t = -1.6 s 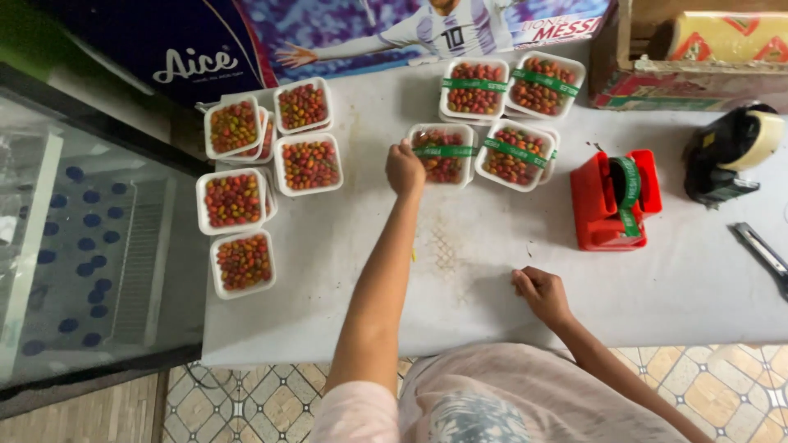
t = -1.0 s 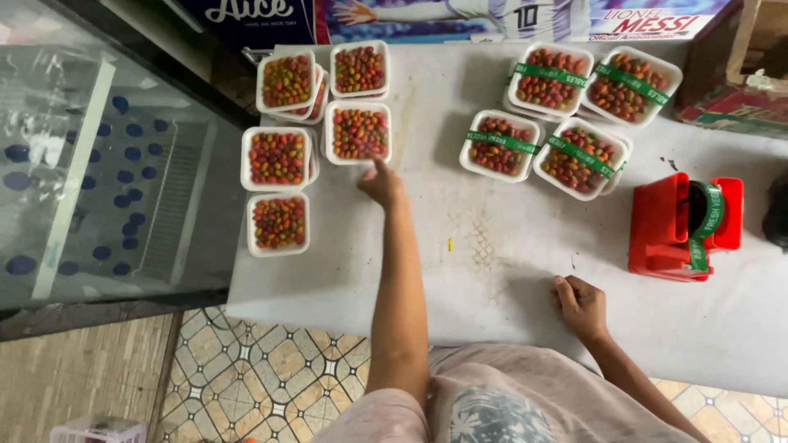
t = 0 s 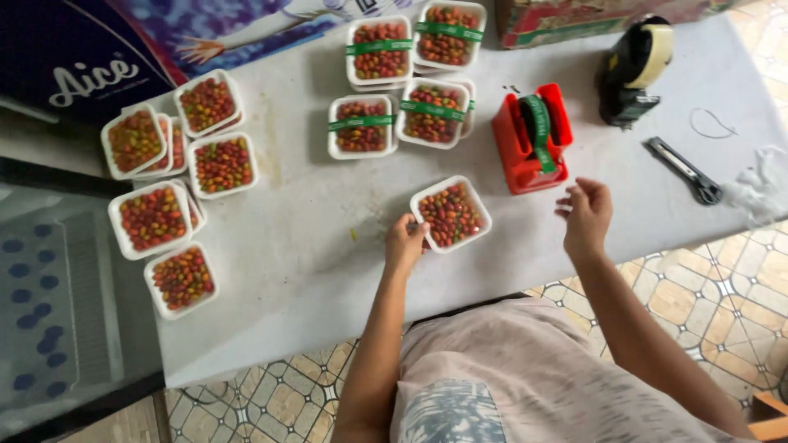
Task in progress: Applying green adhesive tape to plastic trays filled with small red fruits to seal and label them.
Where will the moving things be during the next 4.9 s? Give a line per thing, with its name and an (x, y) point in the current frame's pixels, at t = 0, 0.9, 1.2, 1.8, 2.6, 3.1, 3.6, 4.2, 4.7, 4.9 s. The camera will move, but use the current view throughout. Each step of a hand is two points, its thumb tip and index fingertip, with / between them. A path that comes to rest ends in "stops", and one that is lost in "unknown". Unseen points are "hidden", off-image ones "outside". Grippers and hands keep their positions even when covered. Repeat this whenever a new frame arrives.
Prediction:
white tray of small red fruits: (451, 214) (451, 210) (451, 210) (451, 210) (451, 210) (451, 210) (451, 210) (453, 206) (448, 219) (451, 236)
strip of green printed tape: hidden (549, 172) (561, 218) (554, 225) (529, 229) (457, 207) (458, 213) (458, 211) (453, 225) (453, 243)
left hand: (428, 223)/(421, 220) (533, 178)/(521, 169) (534, 178)/(522, 170) (545, 174)/(540, 177) (527, 188)/(516, 190) (437, 169)/(433, 165) (449, 174)/(438, 177) (445, 168)/(437, 181) (443, 171)/(444, 191) (449, 188)/(449, 211)
right hand: (575, 188)/(578, 182) (555, 198)/(554, 205) (574, 270)/(569, 280) (566, 270)/(562, 278) (542, 274)/(538, 283) (477, 243)/(475, 256) (473, 247)/(471, 256) (477, 241)/(473, 248) (462, 260)/(470, 262) (465, 282)/(474, 258)

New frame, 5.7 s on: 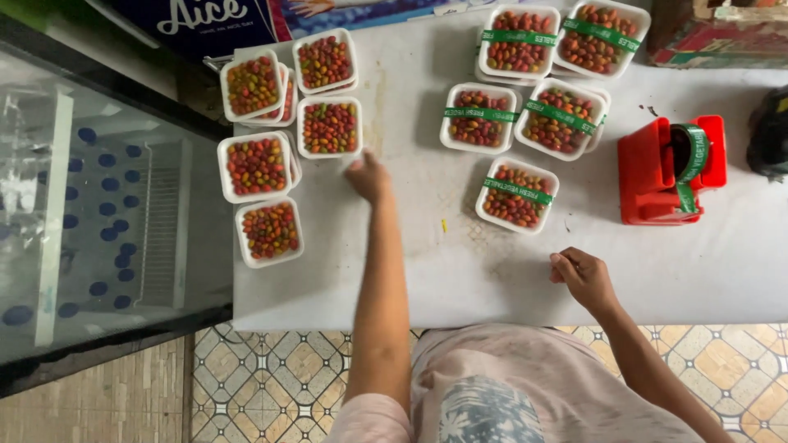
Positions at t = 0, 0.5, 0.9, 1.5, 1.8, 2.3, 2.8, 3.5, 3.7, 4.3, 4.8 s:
white tray of small red fruits: (517, 196) (517, 196) (527, 193) (517, 169) (428, 58) (442, 57) stops
white tray of small red fruits: (330, 127) (327, 120) (431, 191) (478, 234) stops
strip of green printed tape: (518, 191) (518, 191) (528, 186) (518, 166) (428, 51) (442, 51) stops
strip of green printed tape: hidden hidden hidden hidden hidden hidden hidden (683, 258) (673, 261) (648, 276) (494, 229)
left hand: (364, 151)/(358, 162) (326, 137)/(325, 145) (411, 209)/(408, 215) (481, 175)/(482, 175) (410, 70)/(411, 75) (417, 72)/(393, 63) (661, 223)/(653, 208) (667, 221)/(661, 237) (669, 217)/(668, 224) (663, 236)/(650, 235) (482, 195)/(477, 186)
right hand: (553, 254)/(551, 268) (549, 226)/(546, 226) (550, 218)/(547, 218) (551, 206)/(544, 201) (585, 231)/(576, 222) (709, 227)/(711, 226) (675, 187)/(672, 190) (691, 316)/(675, 320) (676, 317)/(661, 319) (645, 319)/(633, 323) (507, 273)/(500, 279)

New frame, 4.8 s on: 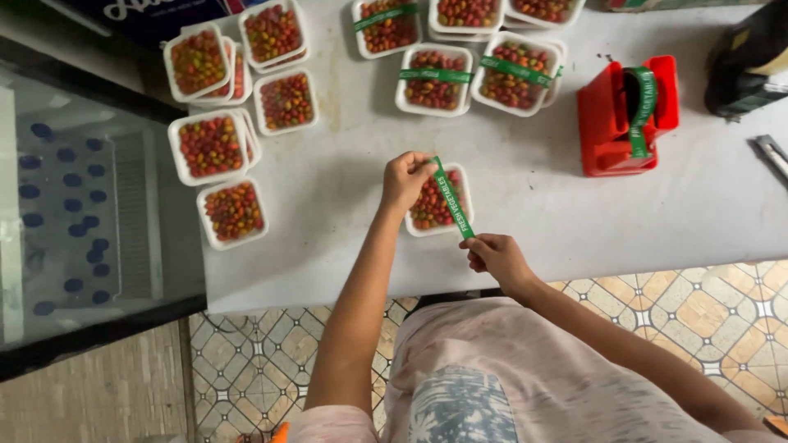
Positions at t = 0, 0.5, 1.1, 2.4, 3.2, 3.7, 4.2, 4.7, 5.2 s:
white tray of small red fruits: (438, 201) (438, 201) (438, 201) (419, 104) (386, 18) stops
white tray of small red fruits: (198, 62) (198, 62) (198, 62) (198, 62) (198, 62) (199, 64) (276, 52) (490, 186) (497, 186)
strip of green printed tape: (452, 199) (440, 198) (441, 206) (419, 106) (385, 14) stops
left hand: (438, 166)/(433, 157) (438, 159)/(435, 158) (445, 164)/(435, 171) (378, 81)/(385, 93) (364, 33)/(360, 38) (232, 81)/(243, 82) (299, 98)/(291, 89) (466, 209)/(462, 198) (529, 190)/(521, 182)
right hand: (467, 242)/(461, 249) (449, 241)/(442, 246) (450, 239)/(447, 242) (476, 219)/(474, 229) (490, 227)/(487, 236) (489, 223)/(485, 233) (479, 222)/(480, 230) (542, 221)/(537, 216) (651, 150)/(644, 151)

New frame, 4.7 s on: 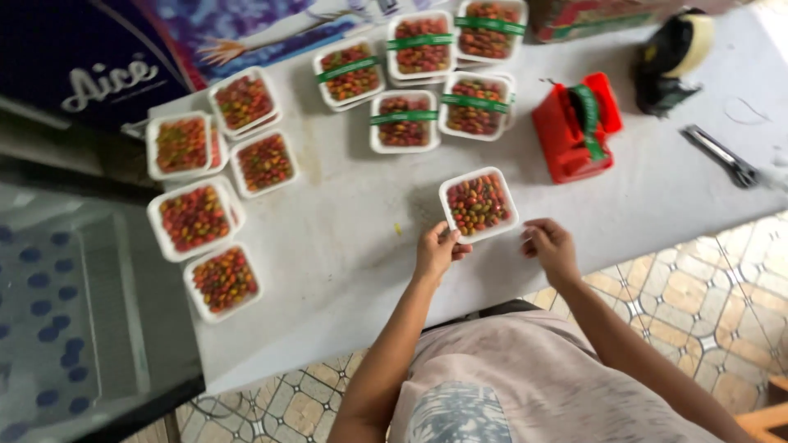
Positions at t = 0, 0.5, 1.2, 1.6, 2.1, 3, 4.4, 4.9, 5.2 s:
white tray of small red fruits: (478, 204) (486, 202) (486, 202) (486, 202) (486, 202) (486, 202) (489, 201) (500, 204) (502, 228)
strip of green printed tape: hidden hidden (629, 177) (630, 206) (625, 216) (507, 202) (492, 206) (500, 207) (501, 232)
left hand: (458, 230)/(451, 221) (514, 202)/(505, 195) (579, 167)/(562, 160) (584, 168)/(588, 175) (605, 165)/(595, 169) (485, 159)/(484, 153) (471, 172)/(468, 179) (479, 168)/(476, 179) (490, 188)/(491, 202)
right hand: (532, 228)/(526, 224) (613, 147)/(606, 150) (623, 212)/(615, 219) (638, 261)/(630, 265) (623, 258)/(618, 264) (514, 242)/(509, 252) (505, 244)/(501, 251) (510, 245)/(508, 251) (510, 253)/(517, 252)

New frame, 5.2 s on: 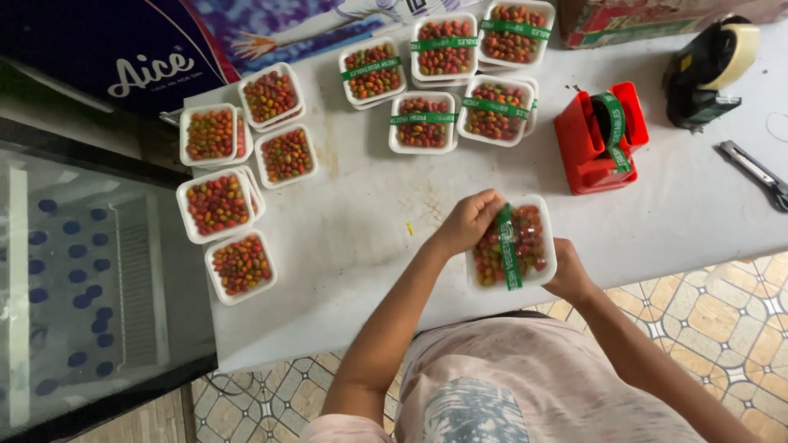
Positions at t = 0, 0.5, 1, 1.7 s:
white tray of small red fruits: (510, 244) (498, 105) (485, 110) (485, 110)
white tray of small red fruits: (287, 155) (287, 155) (287, 155) (381, 170)
strip of green printed tape: (508, 247) (498, 101) (486, 105) (486, 105)
left hand: (502, 202)/(503, 215) (460, 93)/(463, 98) (350, 154)/(342, 161) (380, 201)/(379, 201)
right hand: (519, 268)/(527, 267) (503, 251)/(503, 261) (512, 250)/(510, 260) (508, 244)/(507, 260)

